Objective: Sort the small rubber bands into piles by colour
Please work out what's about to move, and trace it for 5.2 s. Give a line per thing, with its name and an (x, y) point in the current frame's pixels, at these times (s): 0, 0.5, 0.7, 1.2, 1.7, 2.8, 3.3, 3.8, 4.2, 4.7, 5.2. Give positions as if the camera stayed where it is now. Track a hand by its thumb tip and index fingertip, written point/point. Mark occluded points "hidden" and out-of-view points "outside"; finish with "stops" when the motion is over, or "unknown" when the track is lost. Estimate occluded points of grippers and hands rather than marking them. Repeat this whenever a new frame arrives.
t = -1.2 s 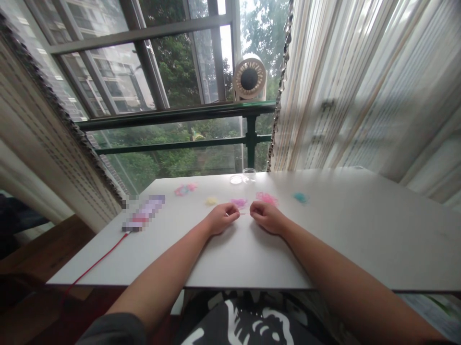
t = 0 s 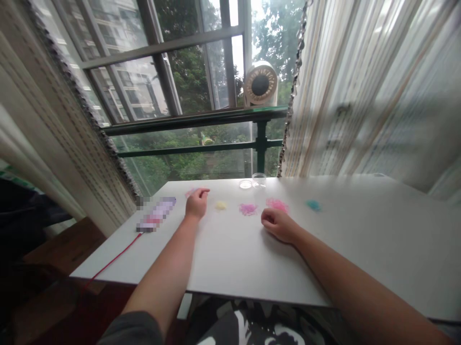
small pink rubber band: hidden hidden hidden hidden hidden hidden (196, 205) (202, 206) (230, 210) (260, 222) (260, 225)
left hand: (204, 195)/(208, 192) (179, 203)/(180, 196) (189, 203)/(189, 198) (196, 202)/(194, 197) (191, 202)/(192, 197) (192, 203)/(194, 202) (196, 204)/(195, 201) (202, 207)/(201, 204) (230, 212)/(228, 207) (263, 225)/(260, 220) (258, 231)/(259, 227)

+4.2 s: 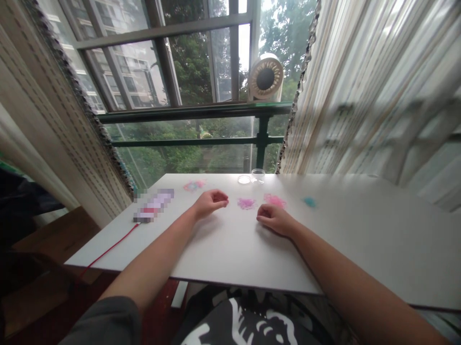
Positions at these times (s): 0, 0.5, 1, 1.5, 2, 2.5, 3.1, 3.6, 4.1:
small pink rubber band: (228, 203) (257, 216) (257, 218) (258, 218) (256, 216) stops
left hand: (228, 205)/(226, 200) (260, 218)/(258, 213) (255, 224)/(256, 220) (258, 222)/(257, 220) (254, 218)/(254, 218) stops

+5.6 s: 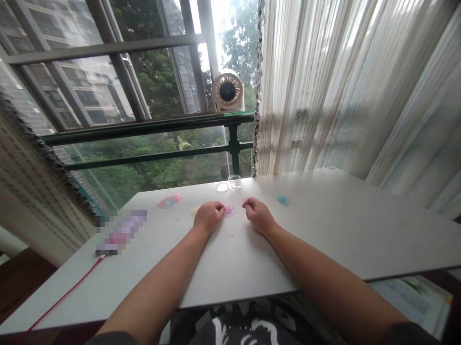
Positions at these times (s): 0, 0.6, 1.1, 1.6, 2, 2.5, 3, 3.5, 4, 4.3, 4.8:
small pink rubber band: hidden hidden hidden hidden (232, 220) (233, 224) (256, 201) (257, 202) hidden hidden hidden
left hand: (224, 210)/(224, 210) (209, 209)/(210, 208) (212, 216)/(213, 212) (216, 219)/(218, 215) (227, 222)/(226, 215) (233, 227)/(232, 217) (218, 216)/(216, 206) (231, 215)/(223, 197) (223, 213)/(220, 196) (210, 206)/(210, 201) (219, 213)/(220, 213)
right hand: (248, 207)/(243, 209) (248, 206)/(244, 207) (245, 211)/(240, 213) (241, 218)/(237, 220) (236, 222)/(235, 222) (236, 226)/(234, 227) (257, 201)/(255, 204) (259, 202)/(257, 204) (262, 195)/(260, 199) (242, 217)/(242, 219) (236, 233)/(234, 236)

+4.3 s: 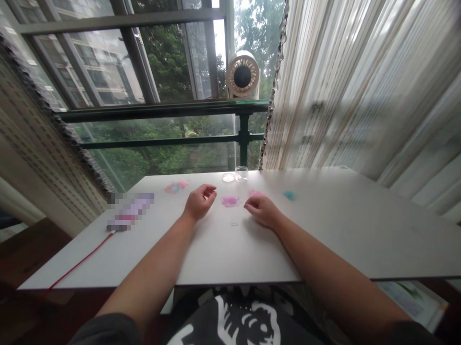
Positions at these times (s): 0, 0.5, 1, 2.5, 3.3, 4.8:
small purple rubber band: (234, 223) (236, 222) (237, 213) (237, 213) (232, 205) hidden
left hand: (216, 194)/(216, 189) (225, 201)/(226, 201) (235, 216)/(234, 215) (235, 215)/(234, 214) (230, 208)/(231, 207) (178, 204)/(183, 198)
right hand: (247, 206)/(247, 209) (240, 222)/(237, 224) (240, 215)/(238, 216) (240, 214)/(240, 217) stops

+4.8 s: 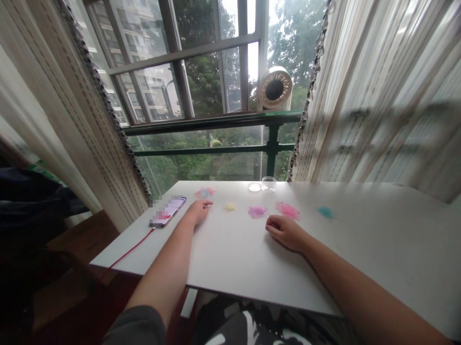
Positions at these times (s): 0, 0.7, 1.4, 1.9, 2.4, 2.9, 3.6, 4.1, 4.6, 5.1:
small light pink rubber band: (211, 204) (221, 208) (265, 220) (268, 224) (267, 221) (268, 222) (269, 224) stops
left hand: (206, 209)/(211, 204) (221, 207)/(222, 209) (264, 221)/(264, 219) (266, 224)/(264, 223) (264, 223)/(263, 220) (266, 225)/(265, 222) (267, 227)/(268, 224) (268, 228)/(267, 225) stops
right hand: (268, 229)/(271, 233) (268, 229)/(270, 232) (270, 224)/(270, 224) (270, 225)/(271, 227) stops

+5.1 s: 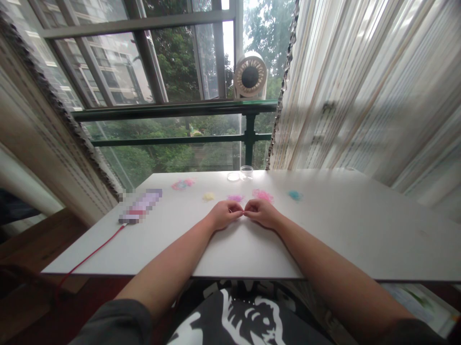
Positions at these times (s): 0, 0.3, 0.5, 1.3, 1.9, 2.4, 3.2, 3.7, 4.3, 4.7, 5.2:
small light pink rubber band: (243, 213) (245, 213) (244, 213) (243, 212) (243, 213) (242, 210) (267, 195) hidden hidden hidden hidden
left hand: (244, 214)/(243, 214) (243, 216)/(242, 216) (242, 216)/(241, 216) (243, 212)/(242, 213) (244, 214)/(242, 212) (243, 212)/(242, 209) (239, 209)/(239, 205) (229, 201)/(230, 198) (166, 194)/(168, 187) (181, 193)/(183, 191) (178, 192)/(180, 193)
right hand: (245, 214)/(246, 215) (245, 213)/(246, 215) (245, 214)/(246, 215) (244, 214)/(246, 215) (244, 215)/(247, 216) (243, 215)/(244, 214) (270, 197)/(267, 196) (275, 187)/(273, 193) (243, 216)/(255, 220) stops

